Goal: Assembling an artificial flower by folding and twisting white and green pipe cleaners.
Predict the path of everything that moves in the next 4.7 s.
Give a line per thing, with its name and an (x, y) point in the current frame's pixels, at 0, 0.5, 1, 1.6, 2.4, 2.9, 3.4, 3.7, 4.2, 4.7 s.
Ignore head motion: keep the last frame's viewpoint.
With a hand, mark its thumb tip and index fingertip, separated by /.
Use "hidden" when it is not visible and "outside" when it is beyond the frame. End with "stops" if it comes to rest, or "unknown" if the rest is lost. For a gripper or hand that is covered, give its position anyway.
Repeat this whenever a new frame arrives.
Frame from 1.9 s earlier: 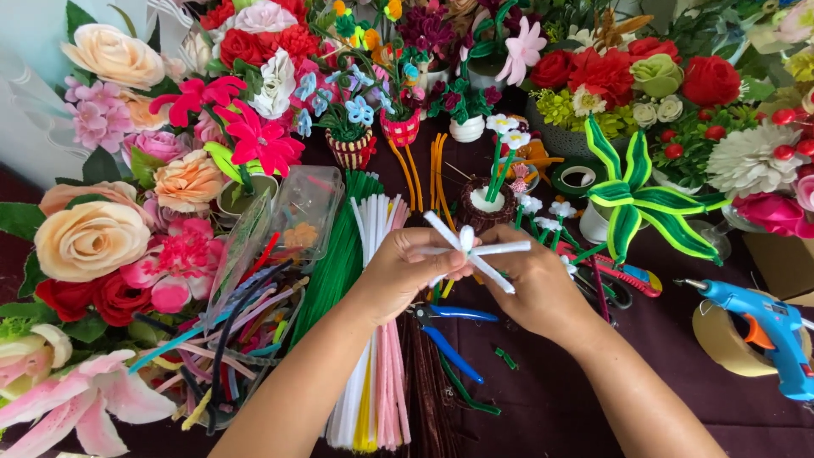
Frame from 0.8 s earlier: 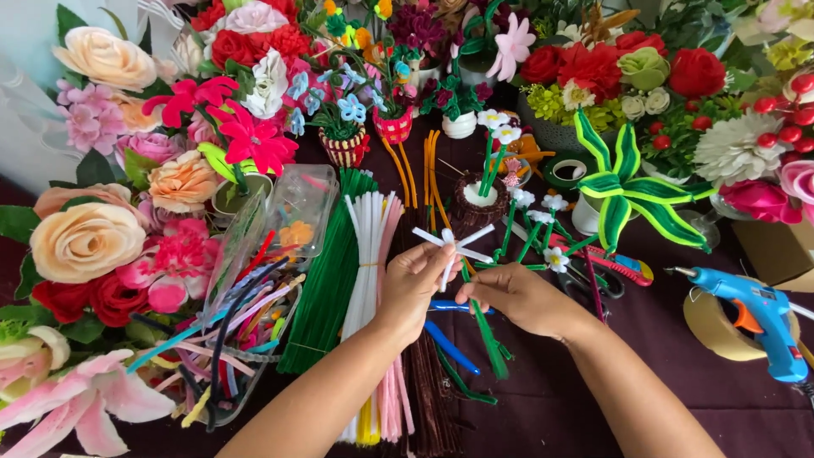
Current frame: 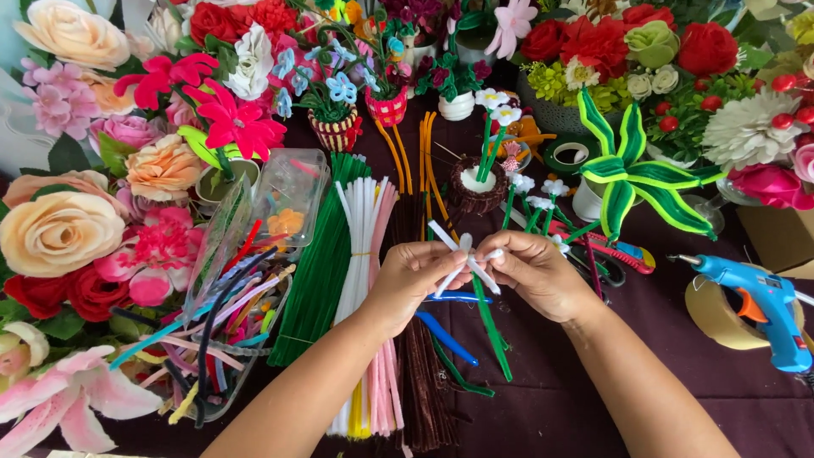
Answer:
white pipe cleaner flower with green stem: (469, 256) (477, 265) (477, 264) (472, 260) (470, 261) (480, 271) (470, 257) (466, 255) (459, 258) (450, 275)
left hand: (471, 255)/(472, 256) (474, 265)/(480, 264) (476, 269)/(479, 262) (474, 263)/(478, 258) (467, 267)/(469, 266) (478, 280)/(478, 281) (464, 266)/(467, 257) (462, 263)/(466, 258) (459, 268)/(463, 259) (454, 278)/(463, 275)
right hand: (491, 251)/(478, 256) (483, 277)/(487, 271) (484, 276)/(486, 260) (483, 261)/(479, 261) (492, 265)/(482, 263) (493, 278)/(494, 283) (492, 250)/(482, 262) (481, 258)/(480, 261) (503, 248)/(488, 264) (451, 276)/(460, 305)

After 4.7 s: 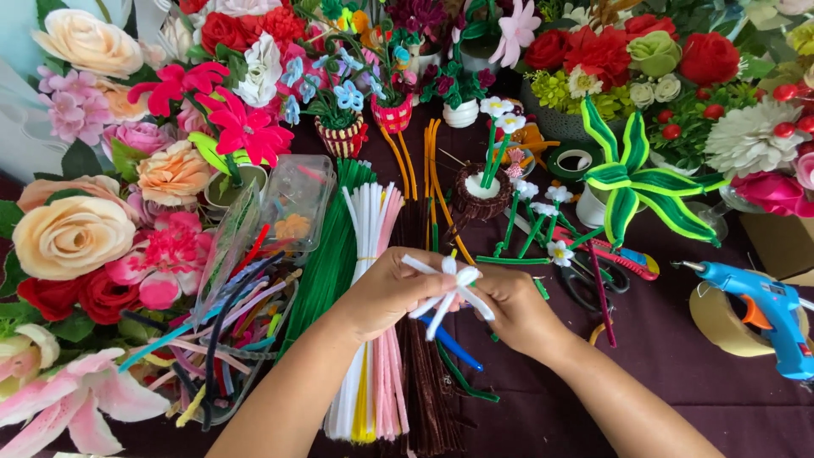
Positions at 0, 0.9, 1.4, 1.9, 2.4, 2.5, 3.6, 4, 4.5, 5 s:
white pipe cleaner flower with green stem: (455, 280) (458, 254) (463, 259) (469, 265) (471, 265) (471, 265) (474, 265) (463, 258) (471, 267) (470, 268)
left hand: (459, 283)/(469, 280) (456, 255)/(460, 254) (467, 259)/(469, 254) (460, 257)/(472, 254) (470, 267)/(476, 262) (469, 266)/(476, 261) (474, 268)/(477, 269) (466, 263)/(469, 257) (470, 273)/(472, 267) (466, 275)/(469, 273)
right hand: (456, 281)/(465, 310) (491, 267)/(475, 257) (480, 282)/(470, 275) (477, 276)/(481, 275) (480, 280)/(486, 271) (478, 279)/(484, 268) (478, 270)/(479, 273) (498, 262)/(487, 260) (491, 268)/(485, 283) (486, 271)/(473, 281)

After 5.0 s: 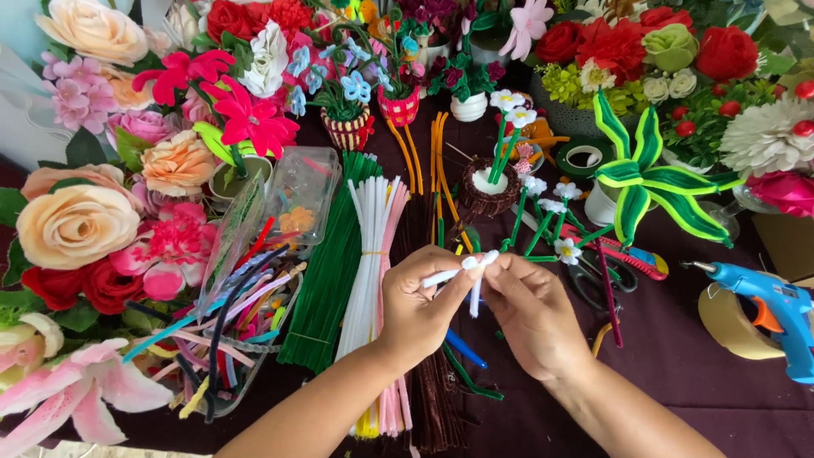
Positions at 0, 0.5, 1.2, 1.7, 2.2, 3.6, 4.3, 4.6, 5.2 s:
white pipe cleaner flower with green stem: (477, 265) (469, 266) (439, 243) (429, 220) (446, 259) (448, 234) (462, 246) (466, 249) (473, 249)
left hand: (474, 272)/(477, 270) (468, 277)/(471, 270) (439, 252)/(440, 241) (428, 222)/(426, 224) (446, 259)/(451, 263) (451, 238)/(445, 237) (467, 248)/(465, 247) (460, 245)/(464, 249) (473, 251)/(475, 243)
right hand: (493, 268)/(480, 278) (498, 262)/(487, 263) (510, 251)/(484, 242) (498, 259)/(474, 249) (517, 236)/(507, 232) (457, 267)/(463, 238) (484, 269)/(469, 267) (480, 279)/(474, 267) (479, 263)/(486, 257)

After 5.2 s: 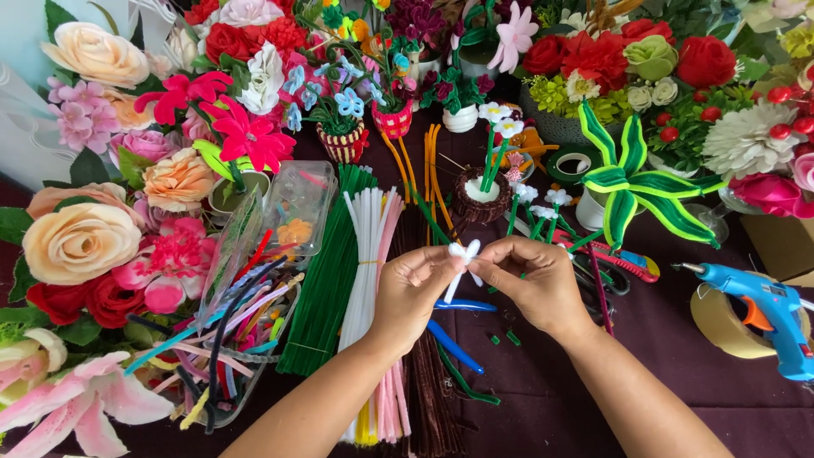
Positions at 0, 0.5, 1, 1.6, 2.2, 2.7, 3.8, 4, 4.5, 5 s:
white pipe cleaner flower with green stem: (464, 256) (463, 256) (454, 252) (454, 251) (465, 261) (454, 254) (461, 256) (457, 259) (449, 249) (439, 238)
left hand: (464, 257)/(466, 250) (464, 259)/(466, 253) (457, 258)/(457, 249) (461, 258)/(461, 247) (468, 265)/(466, 258) (453, 258)/(454, 253) (471, 268)/(469, 251) (464, 266)/(462, 253) (454, 257)/(452, 251) (441, 246)/(442, 235)
right hand: (471, 269)/(477, 263) (467, 269)/(468, 261) (467, 262)/(466, 253) (467, 261)/(469, 246) (471, 264)/(472, 266) (478, 260)/(478, 254) (476, 255)/(469, 254) (474, 258)/(472, 258) stops

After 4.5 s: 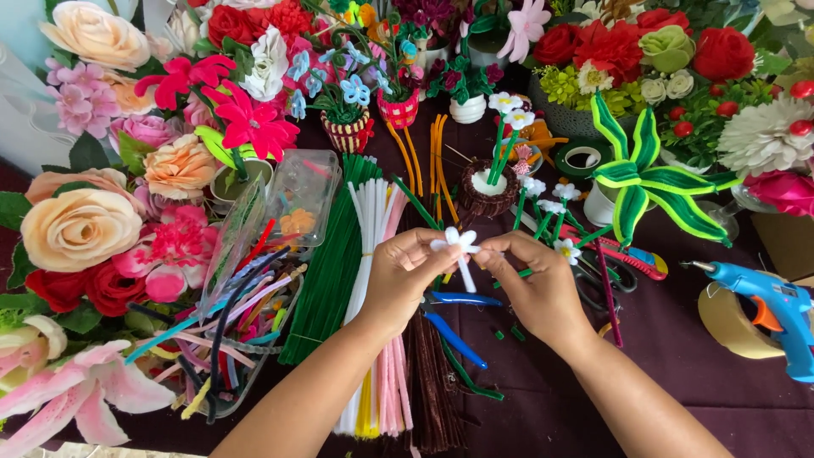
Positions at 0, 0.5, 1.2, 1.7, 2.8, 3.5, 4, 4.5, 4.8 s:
white pipe cleaner flower with green stem: (457, 243) (446, 231) (459, 243) (467, 251) (475, 255) (478, 257) (471, 255) (463, 249) (472, 260)
left hand: (461, 252)/(460, 245) (448, 239)/(448, 229) (462, 247)/(463, 244) (468, 254)/(472, 250) (474, 262)/(480, 252) (474, 261)/(476, 255) (469, 259)/(474, 253) (458, 252)/(463, 249) (470, 261)/(472, 257)
right hand: (478, 252)/(474, 255) (466, 264)/(480, 255) (499, 245)/(482, 240) (494, 265)/(483, 267) (490, 250)/(488, 252) (479, 266)/(482, 265) (484, 261)/(481, 256) (493, 256)/(491, 235) (494, 267)/(482, 264)

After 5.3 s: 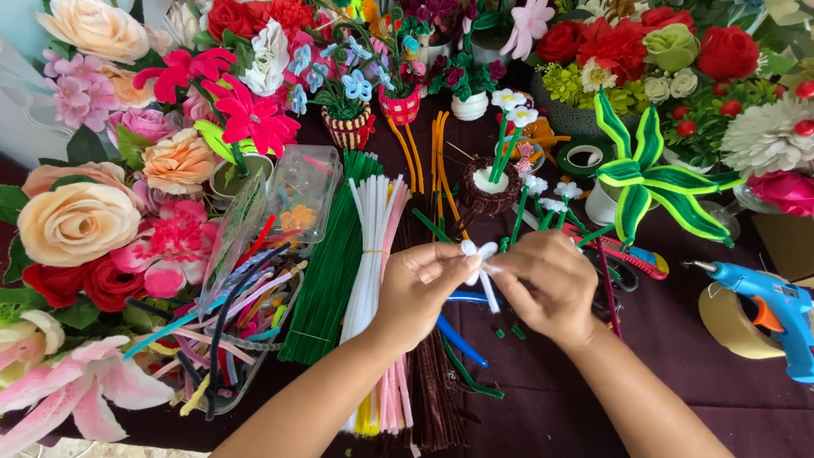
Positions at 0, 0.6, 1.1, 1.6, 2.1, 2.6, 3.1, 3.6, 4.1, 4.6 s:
white pipe cleaner flower with green stem: (478, 257) (470, 255) (462, 248) (457, 242) (463, 248) (468, 254) (473, 258) (473, 256) (469, 250) (474, 256)
left hand: (480, 261)/(481, 254) (475, 261)/(476, 254) (461, 252)/(467, 239) (458, 245)/(462, 236) (465, 248)/(468, 239) (463, 251)/(473, 245) (463, 249)/(478, 255) (478, 262)/(479, 258) stops
right hand: (494, 266)/(488, 263) (486, 256)/(483, 255) (488, 248)/(482, 242) (469, 255)/(469, 265) (492, 254)/(479, 247) (494, 264)/(483, 264) (484, 274)/(485, 272) (482, 259)/(480, 253) (478, 258)/(480, 246) (480, 256)/(484, 259)

